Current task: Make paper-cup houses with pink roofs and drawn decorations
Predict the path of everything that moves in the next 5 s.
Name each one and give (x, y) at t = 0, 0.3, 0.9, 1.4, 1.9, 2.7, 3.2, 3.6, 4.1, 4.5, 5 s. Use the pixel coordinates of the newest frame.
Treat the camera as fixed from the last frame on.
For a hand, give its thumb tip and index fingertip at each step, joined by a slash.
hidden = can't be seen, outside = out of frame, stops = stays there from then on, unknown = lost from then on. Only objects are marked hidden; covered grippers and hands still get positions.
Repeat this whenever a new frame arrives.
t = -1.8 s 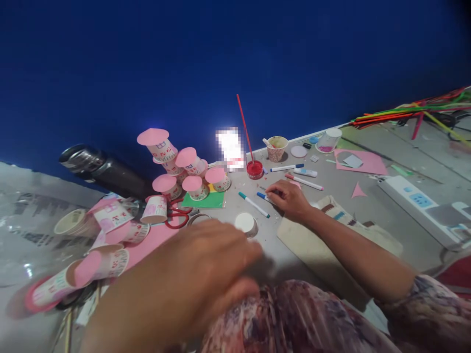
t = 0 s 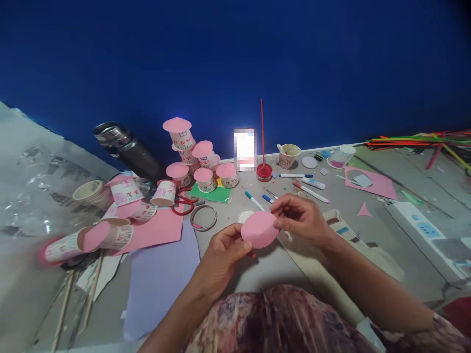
pink paper cone roof: (259, 229) (251, 226) (235, 250) (234, 257) (222, 232) (221, 236) (220, 238) (223, 232) (231, 228) (228, 231) (227, 230)
white and blue glue tube: (314, 183) (314, 183) hidden hidden (274, 217) (233, 227) (231, 236) (233, 231) (239, 232) (234, 236) (234, 235)
left hand: (256, 239)/(255, 233) (236, 228)/(236, 214) (235, 240)/(240, 222) (242, 248)/(241, 228) (228, 237)/(225, 209) (220, 237)/(222, 212) (215, 227)/(225, 225) (213, 226)/(221, 220) (221, 225)/(228, 229) (219, 225)/(225, 241) (220, 226)/(225, 242)
right hand: (271, 223)/(269, 211) (268, 236)/(256, 238) (316, 189)/(315, 191) (321, 183)/(322, 178) (279, 217)/(274, 210) (232, 236)/(235, 225) (231, 239)/(230, 227) (234, 235)/(234, 226) (237, 234)/(240, 228) (234, 238)/(235, 232) (234, 237)/(235, 231)

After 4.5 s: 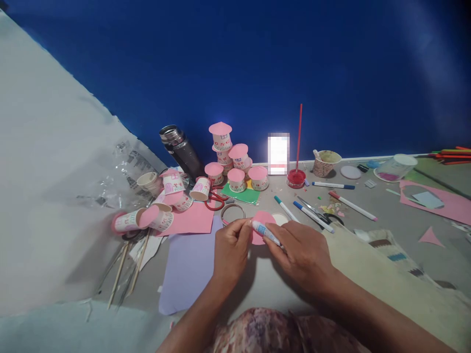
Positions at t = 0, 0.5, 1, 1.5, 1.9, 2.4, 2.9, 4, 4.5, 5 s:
pink paper cone roof: (262, 227) (260, 226) (260, 226) (262, 228) (260, 228) (263, 223) (265, 222) (253, 226) (248, 233) (238, 245)
white and blue glue tube: (266, 233) (266, 232) (266, 230) (268, 227) (264, 231) (266, 229) (269, 227) (294, 202) (304, 200) (298, 202)
left hand: (252, 220)/(255, 237) (252, 222)/(256, 238) (250, 220)/(257, 229) (251, 221)/(258, 218) (249, 220)/(256, 225) (252, 220)/(257, 223) (254, 223)/(259, 222) (245, 226)/(252, 221) (241, 230)/(247, 217) (244, 226)/(250, 223)
right hand: (267, 235)/(267, 230) (267, 234)/(266, 229) (268, 232)/(265, 226) (268, 231)/(266, 223) (267, 233)/(265, 228) (268, 230)/(267, 227) (270, 227)/(269, 223) (294, 207)/(289, 204) (298, 203)/(297, 202) (294, 204)/(293, 203)

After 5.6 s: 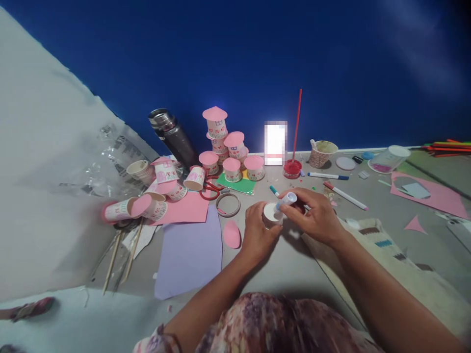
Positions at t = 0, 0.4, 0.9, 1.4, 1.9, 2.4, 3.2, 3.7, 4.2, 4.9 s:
white paper cup with drawn decorations: (272, 215) (268, 220) (270, 219) (267, 219) (280, 231) (279, 235) (279, 235) (283, 240) (282, 248) (293, 248)
white and blue glue tube: (286, 202) (279, 212) (295, 197) (294, 203) (294, 202) (289, 209) (300, 221) (289, 217) (306, 226) (301, 213)
left hand: (280, 226)/(269, 204) (275, 229)/(277, 211) (272, 230)/(272, 209) (277, 227)/(274, 212) (282, 244)/(285, 225) (283, 245)/(283, 221) (282, 249)/(283, 226) (285, 255)/(289, 234) (278, 249)/(284, 242) (287, 267)/(287, 233)
right hand: (281, 205)/(279, 204) (276, 214)/(272, 214) (290, 196)/(293, 203) (290, 205)/(287, 205) (288, 203)/(287, 205) (286, 210)/(283, 208) (293, 221)/(295, 226) (285, 219)/(284, 220) (300, 231)/(297, 232) (297, 212)/(298, 217)

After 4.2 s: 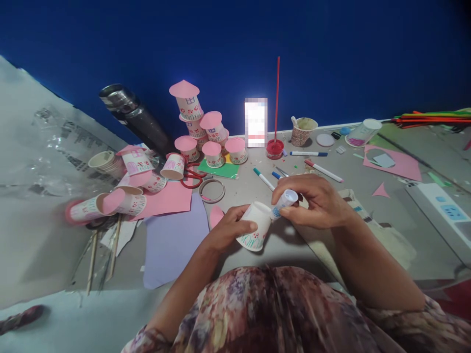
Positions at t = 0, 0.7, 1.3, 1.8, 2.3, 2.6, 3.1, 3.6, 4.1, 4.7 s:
pink paper cone roof: (216, 217) (216, 217) (216, 217) (216, 217) (216, 217) hidden hidden hidden (199, 222) (203, 225)
white paper cup with drawn decorations: (255, 227) (264, 224) (257, 218) (256, 216) (243, 211) (241, 207) (236, 204) (230, 193) (242, 181) (241, 191)
white and blue glue tube: (284, 203) (281, 191) (271, 202) (290, 160) (275, 165) (270, 170) (262, 186) (227, 259) stops
left hand: (260, 227)/(267, 221) (270, 242)/(269, 212) (269, 227)/(266, 209) (269, 232)/(261, 205) (251, 221)/(243, 198) (250, 217)/(239, 193) (234, 207)/(231, 193) (232, 198)/(222, 187) (195, 205)/(194, 208) (207, 243)/(202, 212)
right hand: (279, 208)/(276, 209) (276, 191)/(277, 195) (267, 203)/(266, 205) (288, 162)/(288, 162) (275, 168)/(273, 164) (272, 172)/(269, 168) (264, 183)/(265, 186) (245, 204)/(247, 207) (255, 189)/(262, 196) (251, 195)/(258, 201)

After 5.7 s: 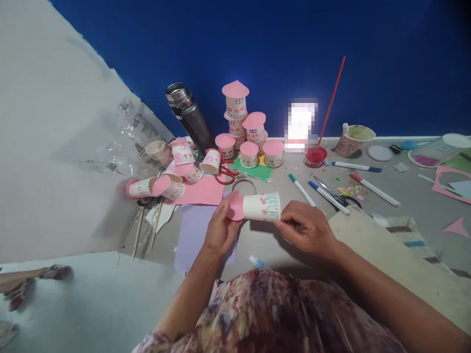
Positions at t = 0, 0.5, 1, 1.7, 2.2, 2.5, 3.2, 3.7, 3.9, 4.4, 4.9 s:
pink paper cone roof: (235, 206) (244, 208) (249, 211) (251, 214) (249, 213) (249, 213) (251, 213) (247, 210) (245, 207) (249, 211) (251, 219)
white paper cup with drawn decorations: (261, 207) (262, 208) (264, 210) (265, 212) (264, 211) (263, 213) (263, 213) (261, 211) (259, 208) (269, 213) (272, 219)
left hand: (229, 197)/(237, 194) (230, 194)/(249, 194) (239, 200)/(250, 195) (243, 203)/(244, 204) (249, 206)/(251, 201) (248, 205)/(251, 200) (249, 205)/(254, 201) (248, 204)/(249, 198) (246, 204)/(245, 195) (235, 215)/(237, 190) (257, 217)/(255, 201)
right hand: (277, 219)/(282, 229) (275, 222)/(280, 229) (274, 223)/(280, 229) (273, 224)/(279, 230) (275, 223)/(280, 230) (273, 224)/(278, 231) (272, 229)/(274, 233) (269, 226)/(274, 229) (271, 223)/(275, 229) (278, 214)/(282, 223) (279, 218)/(285, 226)

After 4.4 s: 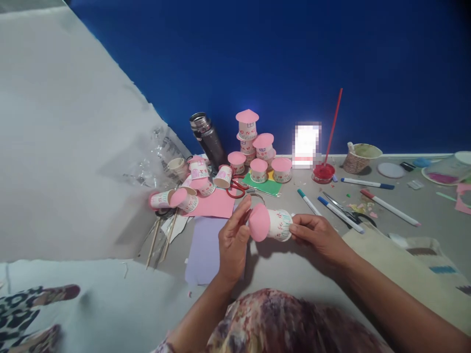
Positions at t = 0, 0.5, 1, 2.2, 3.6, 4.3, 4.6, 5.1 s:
pink paper cone roof: (259, 223) (261, 230) (264, 226) (284, 218) (289, 222) (279, 222) (278, 217) (284, 213)
white paper cup with drawn decorations: (278, 225) (280, 231) (284, 229) (287, 239) (288, 243) (287, 240) (284, 234) (285, 233)
left hand: (246, 225)/(248, 202) (266, 228)/(265, 213) (267, 234)/(260, 207) (278, 227)/(270, 197) (279, 260)/(270, 206) (284, 250)/(272, 201) (260, 240)/(251, 190) (273, 237)/(276, 218)
right hand: (287, 226)/(292, 237) (288, 230)/(294, 239) (291, 227)/(300, 238) (300, 222)/(299, 229) (299, 223)/(295, 228) (293, 222)/(297, 229) (293, 220)/(296, 227) (297, 219)/(298, 226)

